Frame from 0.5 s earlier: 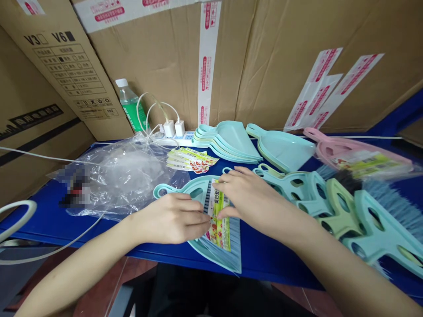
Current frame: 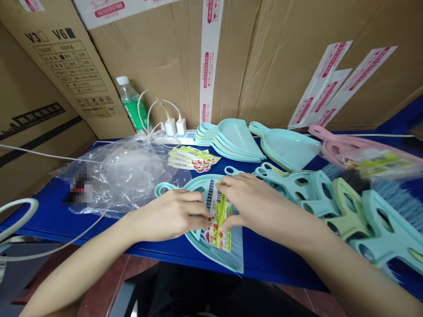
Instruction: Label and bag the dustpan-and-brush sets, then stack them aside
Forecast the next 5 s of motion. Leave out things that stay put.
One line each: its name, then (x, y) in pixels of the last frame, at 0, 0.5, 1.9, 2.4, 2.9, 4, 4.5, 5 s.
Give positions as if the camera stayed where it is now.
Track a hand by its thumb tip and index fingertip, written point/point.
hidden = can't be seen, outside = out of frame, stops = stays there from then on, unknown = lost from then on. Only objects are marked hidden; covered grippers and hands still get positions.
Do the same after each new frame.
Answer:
light blue dustpan-and-brush set: (211, 218) (211, 218) (211, 218) (211, 218) (205, 222) (193, 197) (216, 180) (216, 180)
yellow-green label card: (220, 220) (222, 219) (220, 218) (219, 220) (219, 224) (209, 194) (232, 176) (230, 178)
left hand: (207, 224)/(209, 229) (205, 238)/(211, 237) (195, 196)/(193, 199) (154, 208)/(155, 219) (162, 208)/(169, 196) (159, 194)/(170, 159) (159, 194)/(151, 169) (165, 207)/(164, 188)
right hand: (222, 231)/(219, 200) (227, 243)/(219, 194) (224, 192)/(216, 187) (232, 188)/(217, 192) (222, 191)/(216, 189) (209, 185)/(217, 151) (231, 169)/(232, 143) (229, 172)/(229, 155)

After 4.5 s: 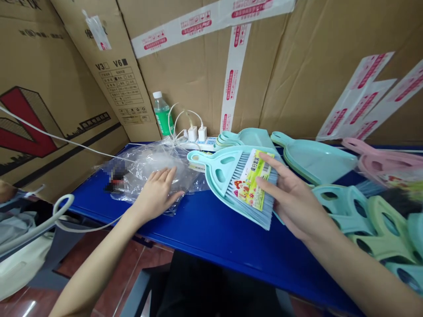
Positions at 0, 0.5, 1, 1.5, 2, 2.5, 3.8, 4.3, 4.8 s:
light blue dustpan-and-brush set: (237, 181) (236, 182) (241, 179) (245, 179) (248, 176) (250, 176) (252, 175) (249, 176) (247, 176)
yellow-green label card: (252, 180) (250, 181) (256, 178) (259, 176) (265, 175) (266, 174) (271, 173) (267, 174) (267, 176)
clear plastic bag: (162, 179) (164, 176) (171, 181) (180, 195) (182, 194) (183, 194) (188, 203) stops
left hand: (182, 190)/(176, 168) (187, 202)/(185, 186) (180, 208)/(197, 202) (195, 190)/(188, 182) (197, 206)/(209, 177) (207, 180)/(198, 176) (185, 197)/(195, 190) (173, 224)/(204, 194) (186, 189)/(187, 194)
right hand: (252, 172)/(253, 150) (250, 175)/(250, 160) (255, 172)/(254, 156) (255, 171)/(257, 155) (262, 168)/(263, 151) (263, 167)/(264, 152) (267, 166)/(269, 151) (266, 169)/(265, 151) (265, 169)/(262, 154)

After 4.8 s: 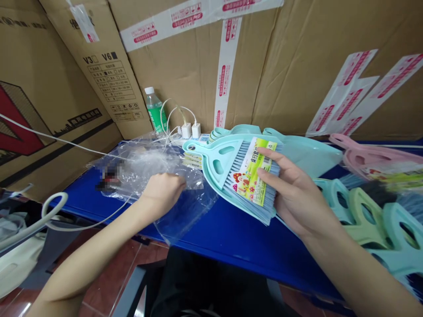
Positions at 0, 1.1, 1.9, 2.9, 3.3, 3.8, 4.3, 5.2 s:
light blue dustpan-and-brush set: (237, 172) (220, 188) (215, 193) (214, 192) (209, 195) (204, 197) (200, 194) (199, 197)
yellow-green label card: (254, 171) (234, 185) (228, 190) (227, 188) (220, 194) (214, 196) (205, 194) (202, 200)
clear plastic bag: (178, 199) (175, 185) (177, 193) (183, 192) (188, 196) (191, 196) (191, 195) (193, 198)
left hand: (178, 185)/(179, 191) (185, 171)/(187, 174) (185, 168)/(188, 169) (177, 174)/(175, 177) (171, 174)/(171, 179) (166, 171)/(167, 177) (163, 171)/(167, 176) (163, 168)/(170, 174)
right hand: (251, 164)/(250, 150) (231, 181)/(232, 167) (224, 187)/(222, 172) (225, 183)/(223, 169) (222, 187)/(219, 171) (226, 193)/(224, 171) (230, 178)/(227, 162) (234, 172)/(237, 166)

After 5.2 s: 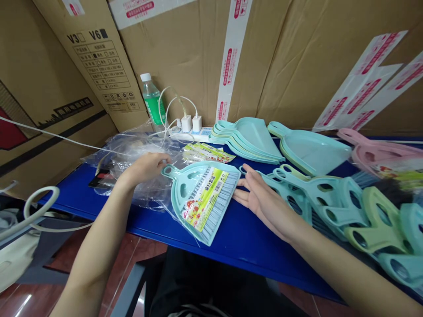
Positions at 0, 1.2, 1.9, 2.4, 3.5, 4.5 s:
light blue dustpan-and-brush set: (201, 195) (197, 194) (199, 198) (201, 196) (211, 184) (211, 185)
yellow-green label card: (204, 198) (199, 198) (202, 205) (203, 203) (212, 195) (212, 195)
clear plastic bag: (194, 195) (196, 201) (197, 204) (198, 201) (208, 191) (209, 191)
left hand: (161, 164)/(169, 170) (162, 158)/(169, 156) (175, 159)/(179, 155) (178, 161)/(184, 155) (205, 218)/(205, 216) (188, 216)/(189, 222)
right hand: (241, 169)/(241, 162) (236, 198)/(221, 202) (227, 212)/(226, 222) (228, 212)/(218, 222) (223, 215)/(221, 218) (235, 209)/(240, 218)

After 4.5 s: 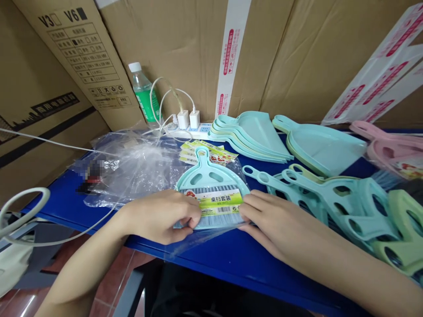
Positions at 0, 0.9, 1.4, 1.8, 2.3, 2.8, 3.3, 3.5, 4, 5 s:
clear plastic bag: (210, 198) (214, 198) (212, 195) (214, 194) (214, 192) (214, 191) stops
left hand: (186, 228)/(187, 236) (181, 219)/(186, 227) (196, 223)/(191, 232) (201, 252)/(196, 231) (189, 223)/(190, 229) (186, 219)/(183, 230) (185, 212)/(183, 221) (189, 209)/(182, 220) (191, 207)/(185, 217) (193, 195)/(188, 200)
right hand: (240, 218)/(246, 229) (242, 223)/(246, 230) (240, 223)/(238, 231) (232, 223)/(235, 234) (232, 223)/(235, 232) (233, 222)/(238, 236) (233, 218)/(237, 233) (235, 212)/(235, 227) (236, 210)/(234, 224) (243, 203)/(227, 207)

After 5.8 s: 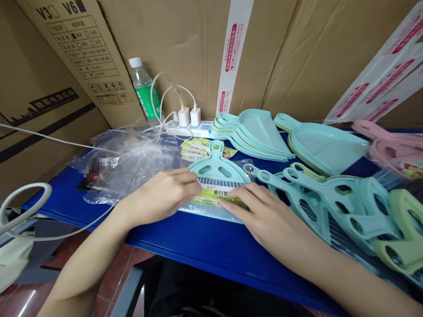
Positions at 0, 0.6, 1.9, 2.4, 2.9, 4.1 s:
left hand: (194, 192)/(193, 199) (173, 204)/(192, 198) (186, 194)/(198, 199) (171, 183)/(187, 195) (172, 185)/(185, 196) (191, 194)/(206, 199)
right hand: (241, 204)/(221, 203) (243, 205)/(220, 205) (243, 203)/(228, 206) (261, 201)/(250, 214) (249, 203)/(238, 210) (225, 215)/(221, 201)

